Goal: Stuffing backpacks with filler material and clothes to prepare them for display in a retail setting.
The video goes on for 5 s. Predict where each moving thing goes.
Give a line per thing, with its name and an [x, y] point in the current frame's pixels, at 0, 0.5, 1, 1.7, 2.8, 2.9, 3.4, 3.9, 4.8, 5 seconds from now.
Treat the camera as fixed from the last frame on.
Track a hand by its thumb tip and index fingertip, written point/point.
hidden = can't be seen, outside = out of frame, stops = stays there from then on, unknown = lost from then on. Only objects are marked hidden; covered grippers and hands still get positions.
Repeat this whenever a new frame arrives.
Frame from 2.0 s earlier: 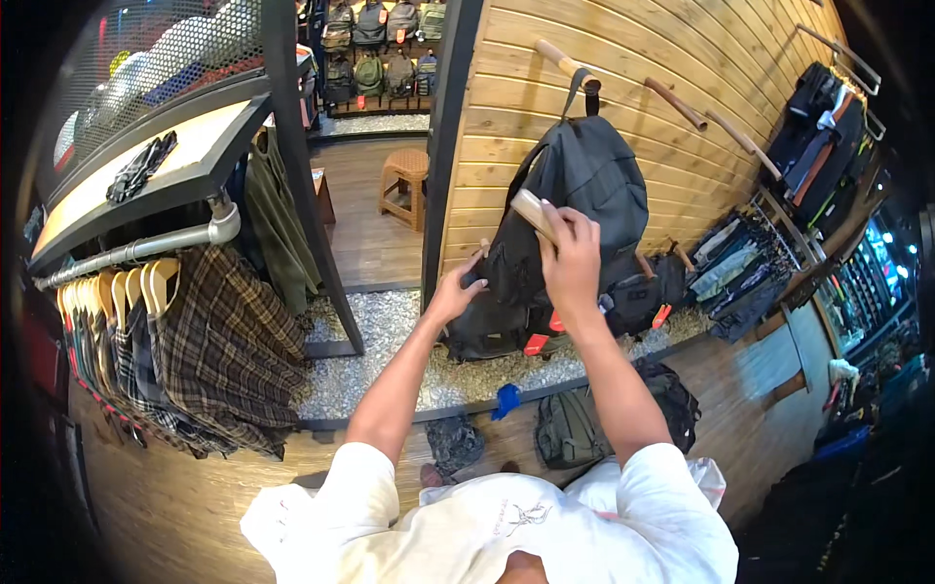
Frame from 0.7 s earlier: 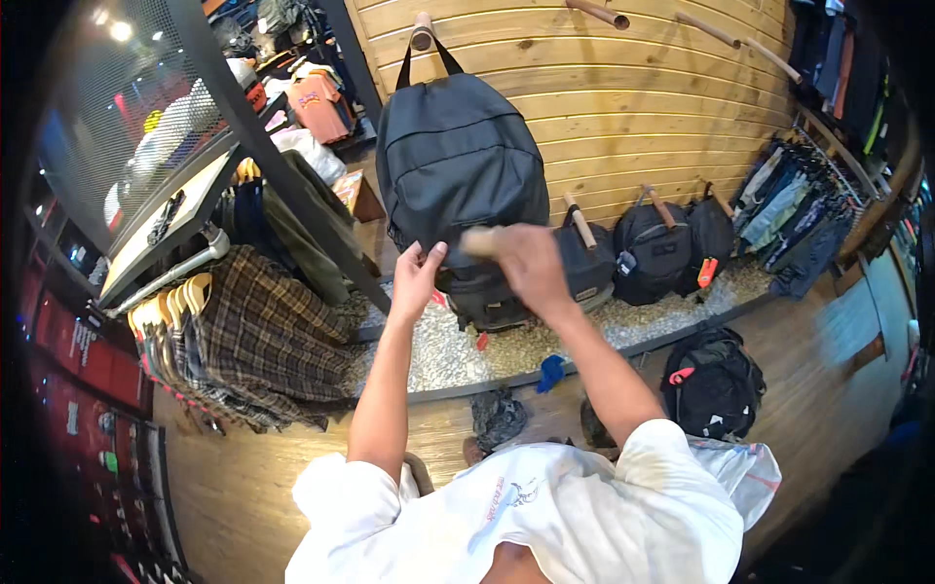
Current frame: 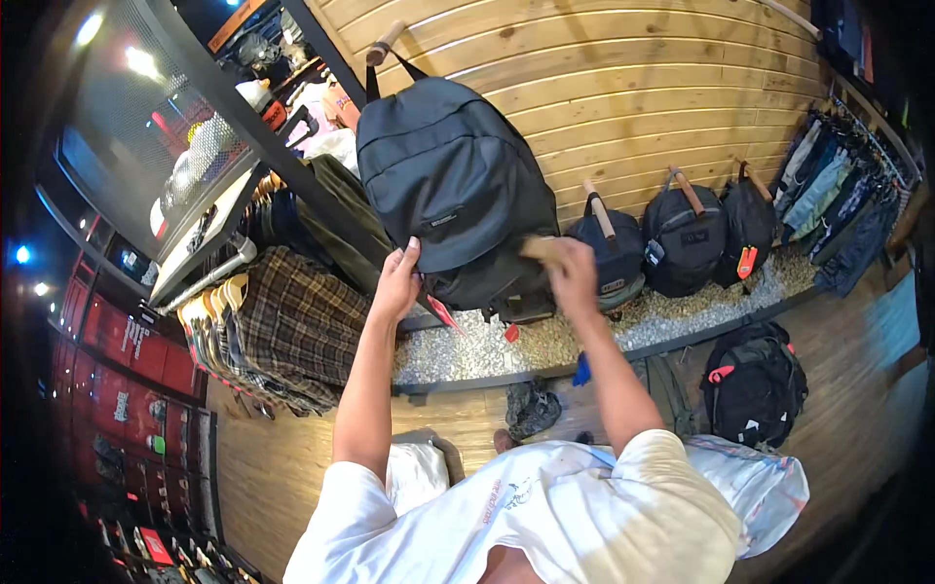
large black backpack: [450, 190] [447, 190] [447, 182] [447, 182] [432, 200] [432, 200] [431, 200] [433, 194] [457, 184] [455, 191]
wooden brush: [542, 248] [528, 255] [530, 283] [517, 263] [495, 275] [460, 290] [506, 261] [513, 264] [568, 159] [616, 284]
left hand: [414, 239]/[434, 241] [399, 249]/[420, 252] [435, 306]/[411, 282] [473, 271]/[487, 282] [444, 298]/[460, 310] [441, 298]/[457, 309] [430, 298]/[443, 310] [451, 291]/[463, 304] [500, 279]/[516, 289] [509, 300]/[521, 294]
right hand: [541, 267]/[543, 251] [521, 265]/[529, 242] [523, 297]/[516, 275] [513, 274]/[512, 259] [513, 293]/[512, 277] [494, 303]/[489, 288] [511, 276]/[520, 252] [512, 271]/[520, 247] [562, 187]/[577, 162] [610, 284]/[636, 260]

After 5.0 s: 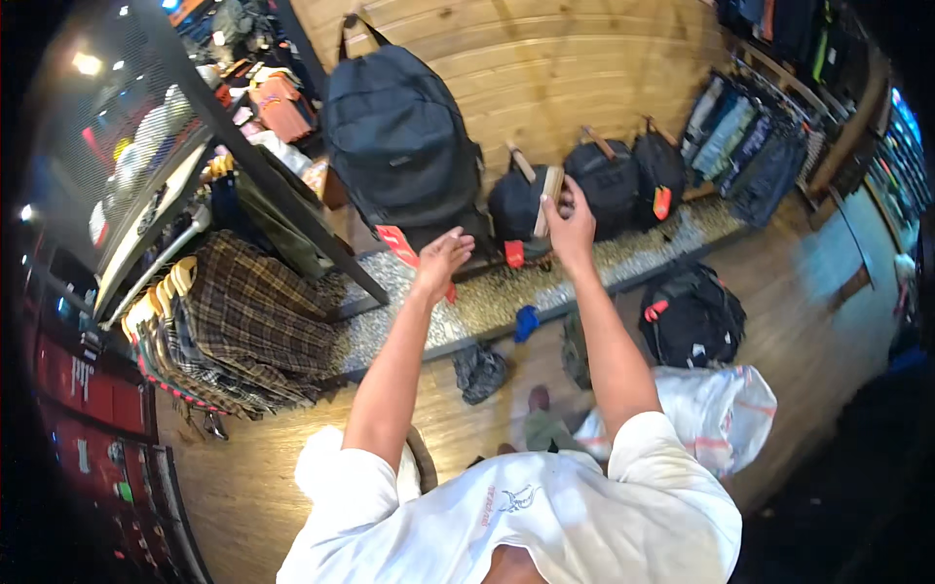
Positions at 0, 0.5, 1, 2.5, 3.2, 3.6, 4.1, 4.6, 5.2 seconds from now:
wooden brush: [549, 200] [612, 396] [590, 410] hidden hidden [546, 401] stops
olive green backpack: [577, 353] [577, 353] [577, 353] [618, 324] [694, 318] [712, 364] [686, 361] [612, 321] [667, 356]
left hand: [455, 233]/[464, 231] [535, 361]/[538, 366] [556, 378]/[554, 381] [562, 401]/[584, 392] [616, 325]/[623, 320] [622, 350]/[619, 326] [558, 285]/[553, 282] [512, 280]/[509, 283] [635, 270]/[635, 270]
right hand: [545, 200]/[564, 180] [606, 393]/[619, 386] [586, 415]/[596, 413] [640, 349]/[639, 352] [714, 363]/[694, 354] [717, 348]/[707, 339] [745, 328]/[729, 316] [688, 289]/[673, 279] [676, 372]/[714, 368]

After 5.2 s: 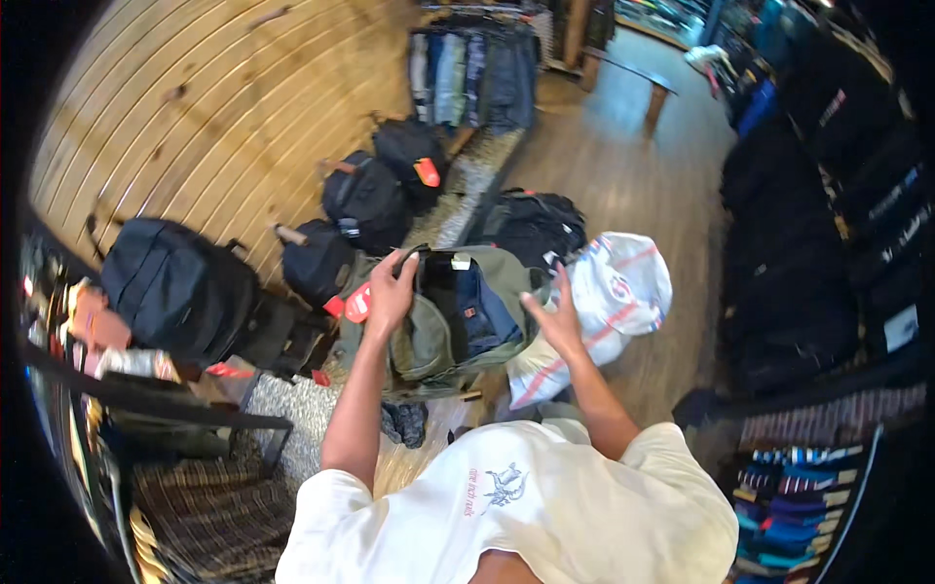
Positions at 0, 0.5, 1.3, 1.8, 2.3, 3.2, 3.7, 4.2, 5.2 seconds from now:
olive green backpack: [446, 318] [529, 293] [568, 282] [579, 282] [580, 255] [546, 243] [562, 258] [557, 334] [572, 281]
white and blue filler wad: hidden hidden [610, 306] [635, 299] [655, 257] hidden hidden hidden [566, 301]
left hand: [412, 256]/[414, 255] [485, 243]/[478, 248] [534, 266]/[531, 270] [557, 272]/[550, 274] [585, 261]/[578, 263] [644, 266]/[646, 249] [603, 262]/[602, 247] [516, 278]/[510, 276] [508, 280]/[501, 279]
right hand: [522, 300]/[555, 268] [574, 283]/[578, 259] [600, 320]/[610, 303] [660, 315]/[665, 312] [665, 285]/[670, 267] [513, 260]/[506, 246] [518, 249]/[499, 249] [596, 305]/[597, 274] [619, 240]/[614, 234]

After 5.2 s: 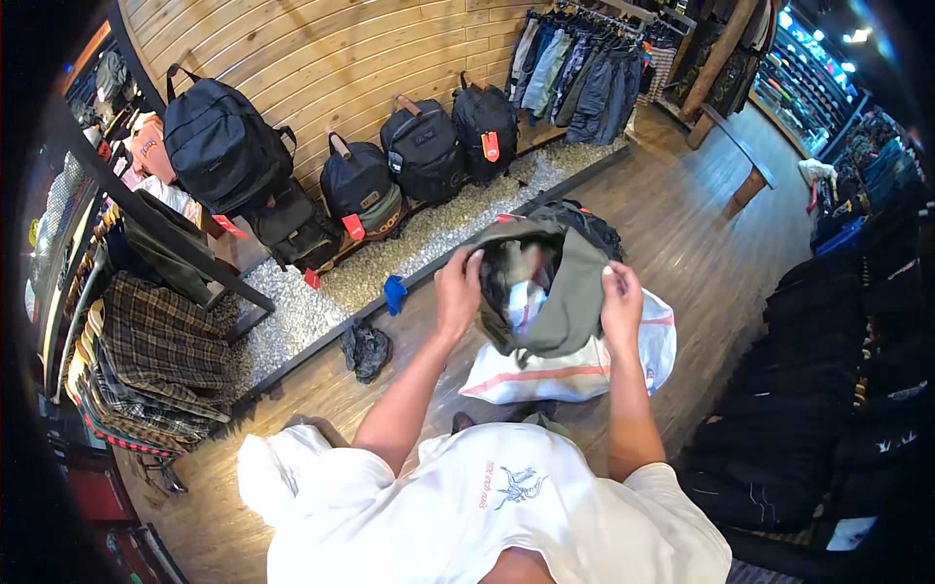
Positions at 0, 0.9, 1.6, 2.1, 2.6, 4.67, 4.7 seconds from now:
olive green backpack: [538, 288] [455, 340] [554, 323] [567, 293] [574, 299] [511, 302] [510, 303]
left hand: [475, 256]/[473, 254] [448, 279]/[443, 276] [503, 282]/[520, 271] [528, 276]/[539, 264] [547, 284]/[558, 271] [471, 264]/[484, 235] [471, 265]/[483, 236]
right hand: [605, 271]/[606, 264] [457, 364]/[473, 364] [618, 331]/[624, 319] [576, 339]/[587, 327] [564, 346]/[567, 345] [665, 275]/[675, 238] [664, 271]/[675, 235]

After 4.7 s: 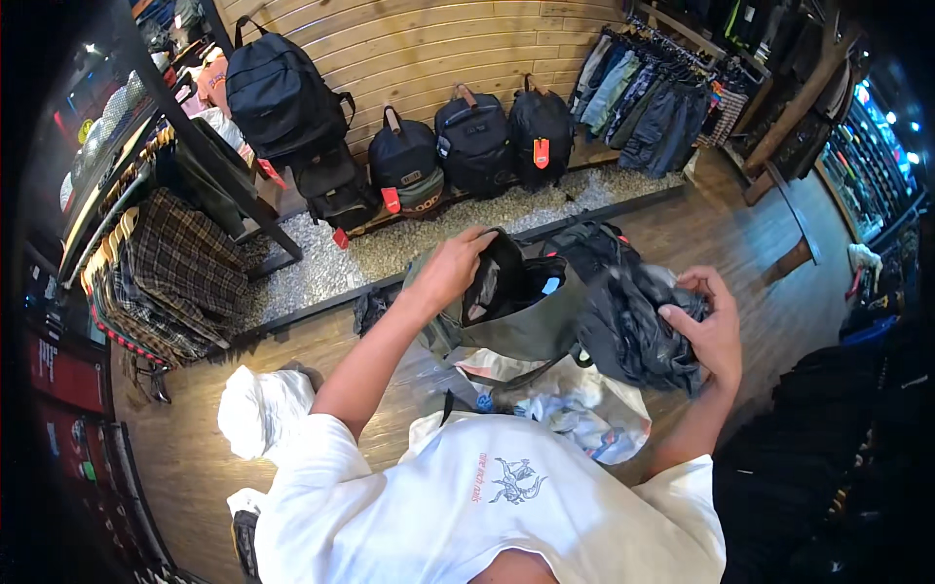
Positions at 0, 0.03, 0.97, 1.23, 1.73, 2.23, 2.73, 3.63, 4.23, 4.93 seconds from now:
olive green backpack: [504, 304] [503, 305] [427, 270] [436, 298] [472, 315] [464, 303] [453, 297] [396, 202] [368, 154] [363, 35]
crumpled black plastic filler: [640, 328] [630, 320] [445, 295] [406, 289] stops
left hand: [475, 257]/[494, 233] [475, 258]/[494, 233] [462, 262]/[490, 238] [428, 233]/[454, 209] [461, 271]/[491, 254] [424, 241]/[446, 223] [413, 249]/[422, 228] [389, 173]/[384, 148] [338, 97]/[335, 84] [322, 15]/[316, 8]
right hand: [660, 317]/[682, 281] [659, 312]/[680, 278] [433, 301]/[441, 277] [478, 303]/[483, 285] [453, 324]/[449, 309] [466, 334]/[491, 342] [504, 251]/[531, 248] [403, 142]/[398, 130] [423, 90]/[426, 79] outside

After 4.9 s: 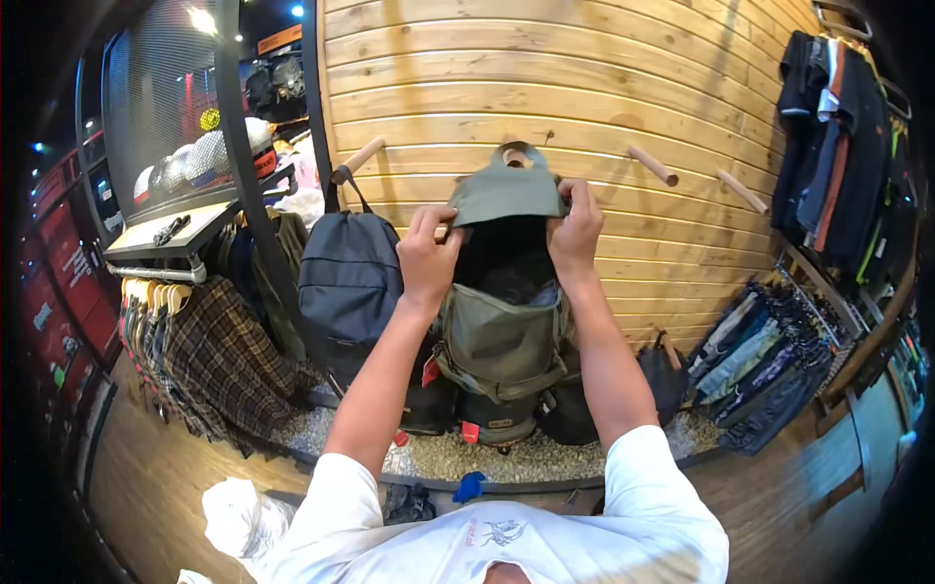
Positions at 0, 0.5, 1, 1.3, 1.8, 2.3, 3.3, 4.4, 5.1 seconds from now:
olive green backpack: [505, 285] [495, 300] [511, 301] [511, 301] [511, 301] [511, 301] [511, 301] [481, 224] [491, 283]
white printed filler bundle: outside outside outside outside [474, 534] [464, 542] [490, 482] [504, 402] [518, 329]
left hand: [457, 227]/[451, 213] [451, 251]/[446, 240] [455, 324]/[452, 316] [442, 458]/[445, 458] [461, 540]/[448, 527] [456, 541]/[453, 539] [494, 473]/[524, 472] [500, 367]/[505, 330] [488, 368]/[502, 358]
right hand: [558, 207]/[564, 194] [542, 243]/[544, 226] [559, 297]/[577, 295] [529, 450]/[539, 451] [475, 556]/[505, 553] [471, 537]/[486, 531] [541, 485]/[580, 445] [577, 281]/[567, 271] [499, 300]/[498, 295]

